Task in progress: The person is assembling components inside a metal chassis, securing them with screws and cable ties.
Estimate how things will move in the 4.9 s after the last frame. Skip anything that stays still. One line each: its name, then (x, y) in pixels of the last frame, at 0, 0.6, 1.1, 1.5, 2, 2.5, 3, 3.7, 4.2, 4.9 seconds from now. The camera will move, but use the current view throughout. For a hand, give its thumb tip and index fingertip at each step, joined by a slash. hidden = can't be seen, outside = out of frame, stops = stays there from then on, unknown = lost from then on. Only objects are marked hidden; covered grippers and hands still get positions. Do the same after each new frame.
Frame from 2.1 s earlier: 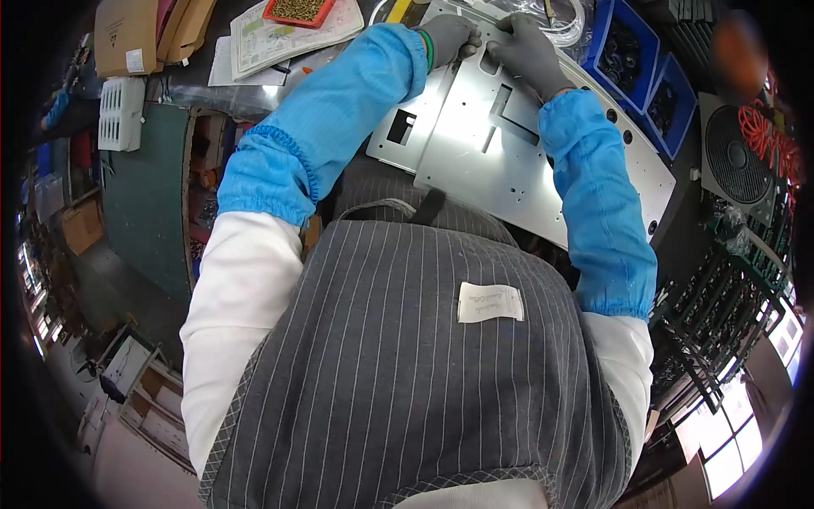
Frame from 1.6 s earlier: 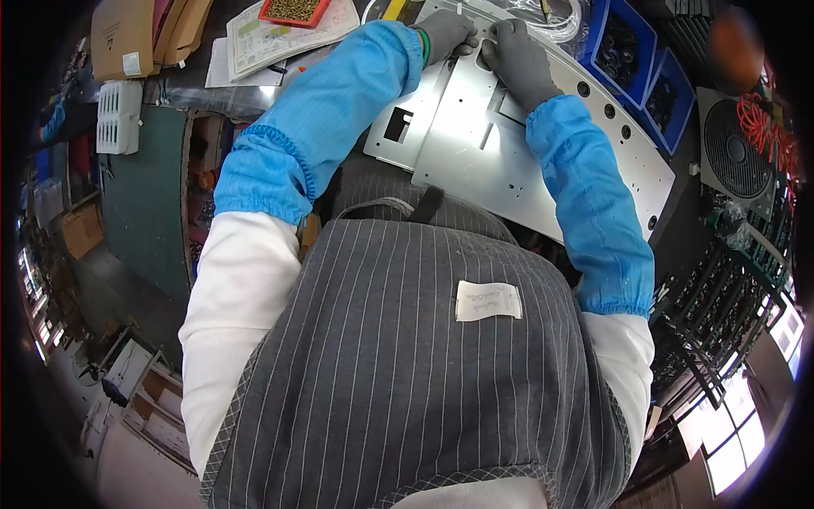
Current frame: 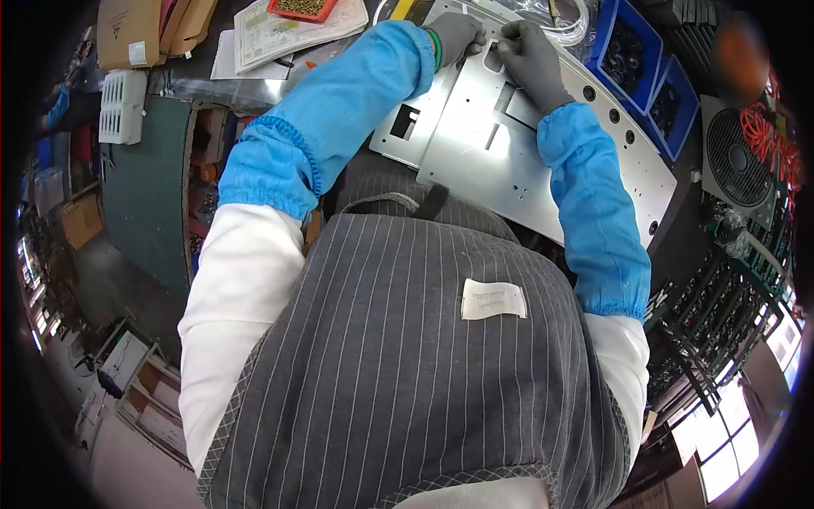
short white plastic edging strip: (466, 10) (467, 11) (443, 3) outside (355, 31) (395, 154) (414, 124) stops
left hand: (481, 22)/(485, 32) (481, 27)/(486, 35) outside outside (324, 30)/(355, 9) (385, 146)/(393, 127) (392, 104)/(404, 103) (398, 102)/(415, 110) stops
right hand: (499, 43)/(507, 29) (494, 43)/(504, 30) (492, 38)/(493, 25) (389, 19)/outside (391, 84)/(372, 41) (404, 177)/(402, 162) (414, 139)/(421, 112) stops

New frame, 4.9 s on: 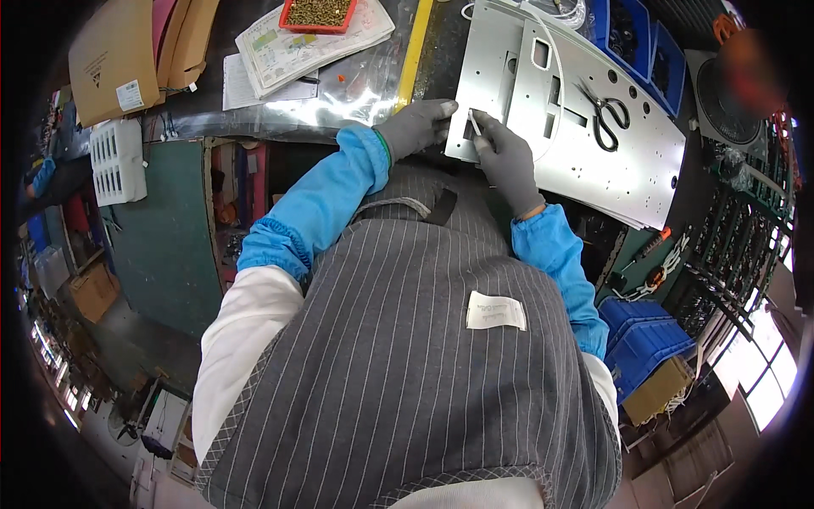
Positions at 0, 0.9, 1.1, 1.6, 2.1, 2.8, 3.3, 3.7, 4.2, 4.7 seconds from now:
right hand: (480, 138)/(477, 113) (476, 135)/(470, 115) (475, 136)/(476, 122) (474, 145)/(475, 123) (480, 144)/(475, 127) (476, 143)/(473, 128) (479, 141)/(474, 119) (474, 136)/(467, 129) (468, 137)/(469, 131) (477, 148)/(481, 136)

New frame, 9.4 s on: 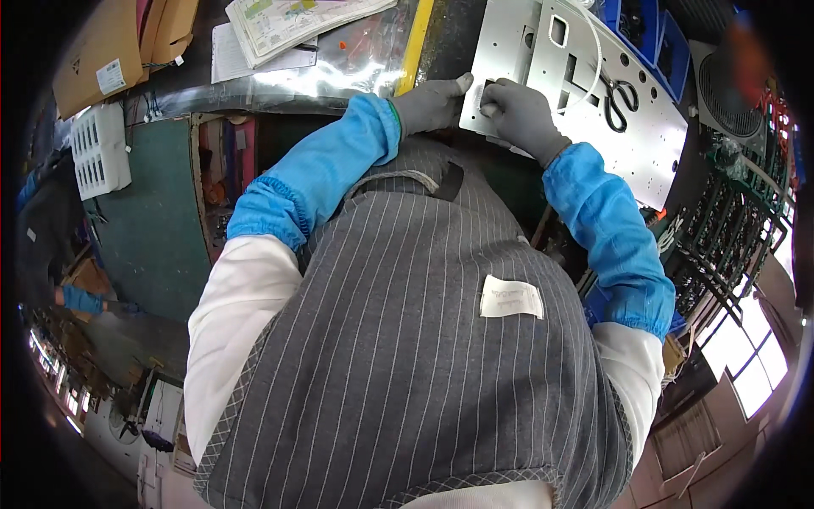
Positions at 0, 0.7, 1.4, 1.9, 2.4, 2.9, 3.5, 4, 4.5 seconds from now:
stack of printed diagram sheets: (303, 20) (303, 20) (303, 20) (303, 20) (303, 20) (288, 6) (270, 4) (210, 138) (149, 192)
left hand: (469, 73)/(490, 90) (470, 72)/(487, 85) (468, 69)/(487, 81) (470, 74)/(481, 85) (284, 53)/(293, 52) (261, 46)/(268, 46) (272, 42)/(275, 38) (214, 209)/(216, 199) (194, 239)/(188, 237)
right hand: (488, 106)/(488, 101) (496, 108)/(492, 104) (493, 103)/(492, 103) (497, 109)/(493, 106) (485, 94)/(482, 87) (337, 4)/outside outside (353, 7)/outside (341, 2)/outside

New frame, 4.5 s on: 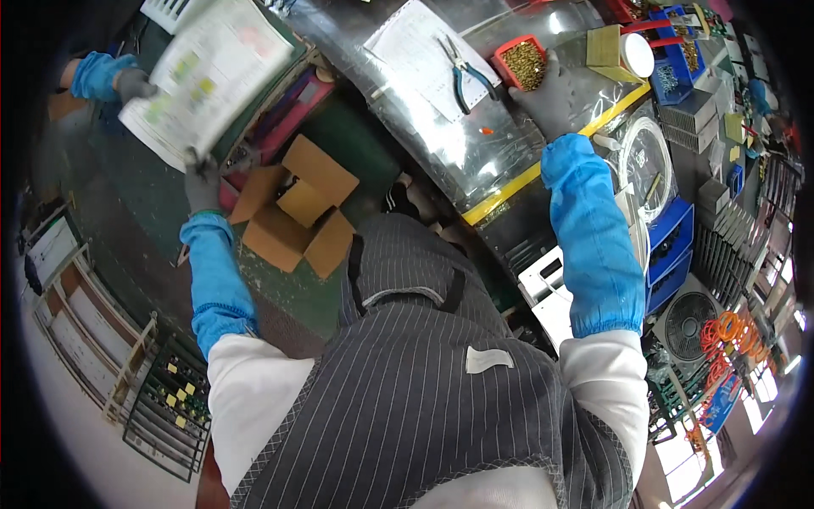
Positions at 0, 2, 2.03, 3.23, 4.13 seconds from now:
stack of printed diagram sheets: (210, 79) outside stops
red tray of brass screws: (523, 65) (530, 95) (530, 95) hidden hidden
left hand: (208, 157)/(202, 149) (537, 237)/(534, 226) (536, 244)/(531, 234) (541, 243)/(545, 245) (538, 239)/(544, 246)
right hand: (511, 88)/(549, 48) (551, 286)/(558, 279) (543, 287)/(550, 280) (545, 265)/(546, 261) (540, 263)/(535, 257)

